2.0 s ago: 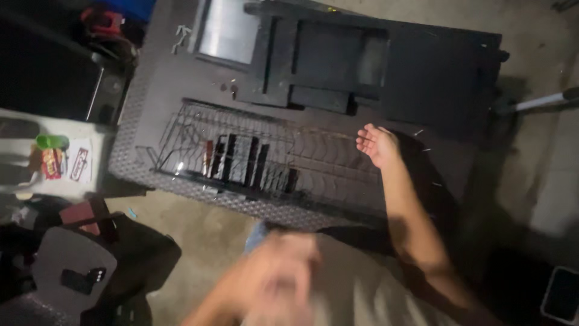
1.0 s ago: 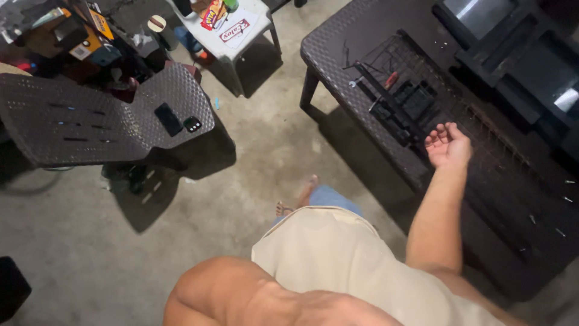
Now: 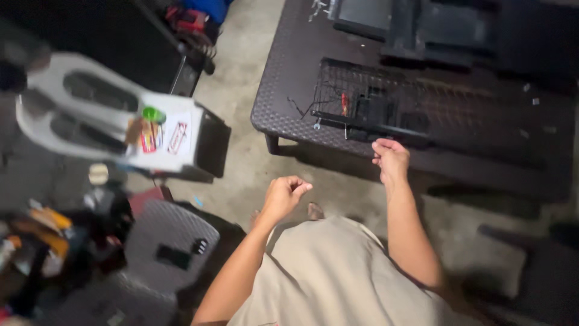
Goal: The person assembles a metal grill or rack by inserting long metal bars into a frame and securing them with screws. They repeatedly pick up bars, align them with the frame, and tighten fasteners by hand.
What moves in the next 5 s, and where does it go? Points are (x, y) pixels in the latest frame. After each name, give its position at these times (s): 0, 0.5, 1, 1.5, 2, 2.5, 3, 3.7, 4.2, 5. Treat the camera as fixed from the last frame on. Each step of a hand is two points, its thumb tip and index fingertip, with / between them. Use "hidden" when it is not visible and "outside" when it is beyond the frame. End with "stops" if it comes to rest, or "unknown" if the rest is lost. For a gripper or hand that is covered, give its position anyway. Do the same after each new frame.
left hand: (309, 186)/(304, 187) (273, 180)/(276, 179) (277, 167)/(273, 165) (243, 119)/(240, 108) (256, 35)/(255, 24) outside outside outside outside (472, 21)/(481, 25)
right hand: (374, 143)/(377, 143) (350, 188)/(352, 188) (348, 182)/(349, 182) (314, 145)/(320, 141) (311, 67)/(318, 64) (330, 18)/(338, 22) outside outside outside outside

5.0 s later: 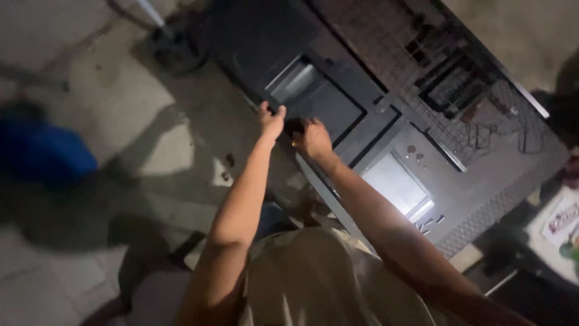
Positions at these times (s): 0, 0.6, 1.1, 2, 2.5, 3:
black metal side frame with panel: (291, 68) (291, 67) (295, 66) (323, 22) (455, 51) outside
left hand: (283, 106)/(266, 100) (248, 71)/(242, 79) (244, 62)/(240, 71) (287, 16)/outside (479, 75)/(479, 48) outside
right hand: (296, 136)/(301, 122) (286, 128)/(296, 116) (287, 124)/(300, 111) (320, 112)/(337, 91) (435, 164)/(465, 152) (556, 216)/(567, 208)

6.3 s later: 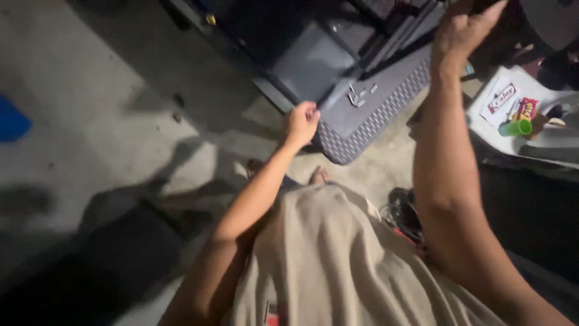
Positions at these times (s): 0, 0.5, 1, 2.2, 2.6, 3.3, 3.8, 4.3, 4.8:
black metal side frame with panel: (425, 23) (409, 46) hidden (411, 32) (412, 30) (416, 20) outside outside outside
long thin metal bar: (240, 68) (240, 68) (240, 68) (244, 76) (254, 82) (252, 76) (250, 79) (251, 104) (256, 141)
left hand: (320, 113)/(315, 107) (322, 117)/(317, 113) (286, 112)/(290, 115) (293, 97)/(286, 90) (334, 121)/(296, 98) (294, 118)/(280, 114) (276, 123)/(275, 128) (272, 196)/(271, 198) (279, 261)/(283, 266)
right hand: outside (447, 16)/(435, 26) unknown

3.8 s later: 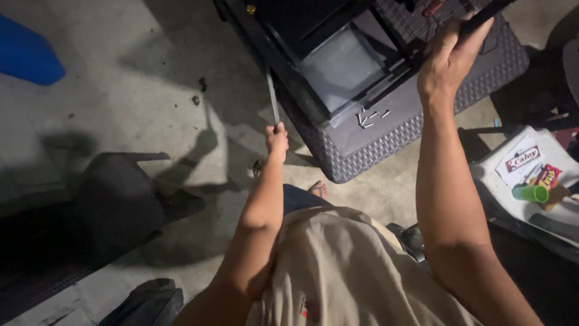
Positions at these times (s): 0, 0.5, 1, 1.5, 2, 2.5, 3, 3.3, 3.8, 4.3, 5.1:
black metal side frame with panel: (452, 23) (450, 21) (451, 13) (463, 11) outside (503, 10) (491, 31) (494, 34) (488, 30) (475, 15) (479, 42)
long thin metal bar: (268, 72) (261, 98) (256, 135) (204, 117) outside outside outside outside outside outside outside
left hand: (281, 121)/(280, 126) (259, 191)/(258, 193) (247, 257)/(250, 264) (241, 244)/(245, 244) (328, 55)/(329, 55) (346, 31)/(345, 33) (363, 46)/(360, 46) (364, 53)/(361, 55) (365, 66)/(361, 73) (352, 65)/(345, 72) (356, 58)/(363, 57)
right hand: (457, 22)/(462, 16) (457, 27)/(473, 11) (455, 18)/(466, 2) (458, 19)/(472, 1) (453, 23)/(462, 14) (459, 32)/(465, 33) (460, 40)/(463, 43) (465, 45)/(466, 48) (481, 33)/(464, 46) (483, 20)/(458, 38) (497, 48)/(466, 63)

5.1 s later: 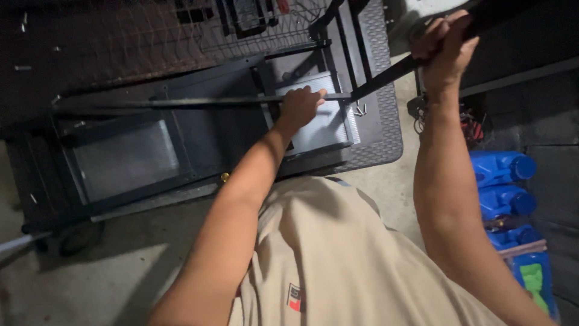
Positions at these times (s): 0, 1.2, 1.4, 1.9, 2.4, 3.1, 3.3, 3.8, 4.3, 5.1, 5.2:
black metal side frame with panel: (439, 23) (451, 14) (463, 9) (471, 6) (413, 12) (407, 15) (407, 10) (403, 7) (401, 3) (398, 4) (396, 6)
long thin metal bar: (201, 102) (285, 93) (296, 93) (311, 91) (306, 92) (299, 89) (308, 88) (321, 85) (328, 86) (325, 85) (318, 86)
silver screw: hidden hidden hidden hidden (368, 89) (368, 89) (378, 82) (390, 76) (386, 78) stops
left hand: (324, 103)/(323, 95) (395, 80)/(399, 66) (398, 81)/(408, 58) (414, 82)/(412, 56) (410, 83)/(401, 66) (402, 85)/(394, 59) (406, 84)/(402, 62) (411, 84)/(407, 65) (410, 85)/(409, 65) (410, 84)/(407, 66) (407, 84)/(402, 67)
right hand: (470, 19)/(444, 39) (434, 33)/(424, 38) (462, 43)/(429, 39) (479, 42)/(432, 36) (376, 85)/(379, 86) (365, 101)/(372, 100) (383, 85)/(388, 85) (397, 78)/(400, 76) (393, 81)/(396, 78) stops

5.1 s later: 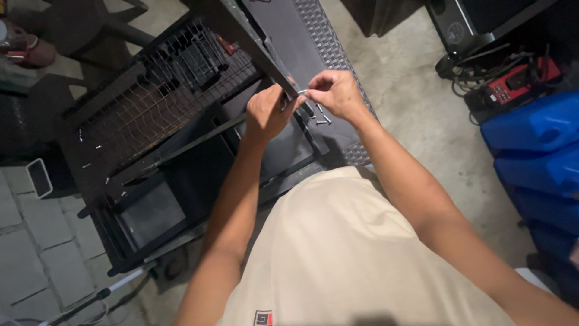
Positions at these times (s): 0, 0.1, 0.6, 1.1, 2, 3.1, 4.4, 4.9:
black metal side frame with panel: (246, 38) (249, 39) (274, 34) (278, 29) (281, 25) (269, 28) (272, 28) (274, 26)
long thin metal bar: (204, 138) (203, 139) (199, 141) (194, 143) (194, 145) (182, 159) (183, 168) (182, 167)
left hand: (304, 99)/(292, 84) (304, 99)/(292, 85) (305, 98)/(287, 80) (304, 96)/(288, 83) (287, 104)/(291, 83) (289, 104)/(290, 86) (293, 104)/(291, 91) (293, 104)/(291, 96)
right hand: (309, 92)/(311, 88) (306, 92)/(308, 88) (306, 89)/(304, 84) (305, 88)/(302, 87) (304, 88)/(302, 86) (298, 86)/(302, 94) (300, 86)/(304, 84) (298, 81)/(302, 92)

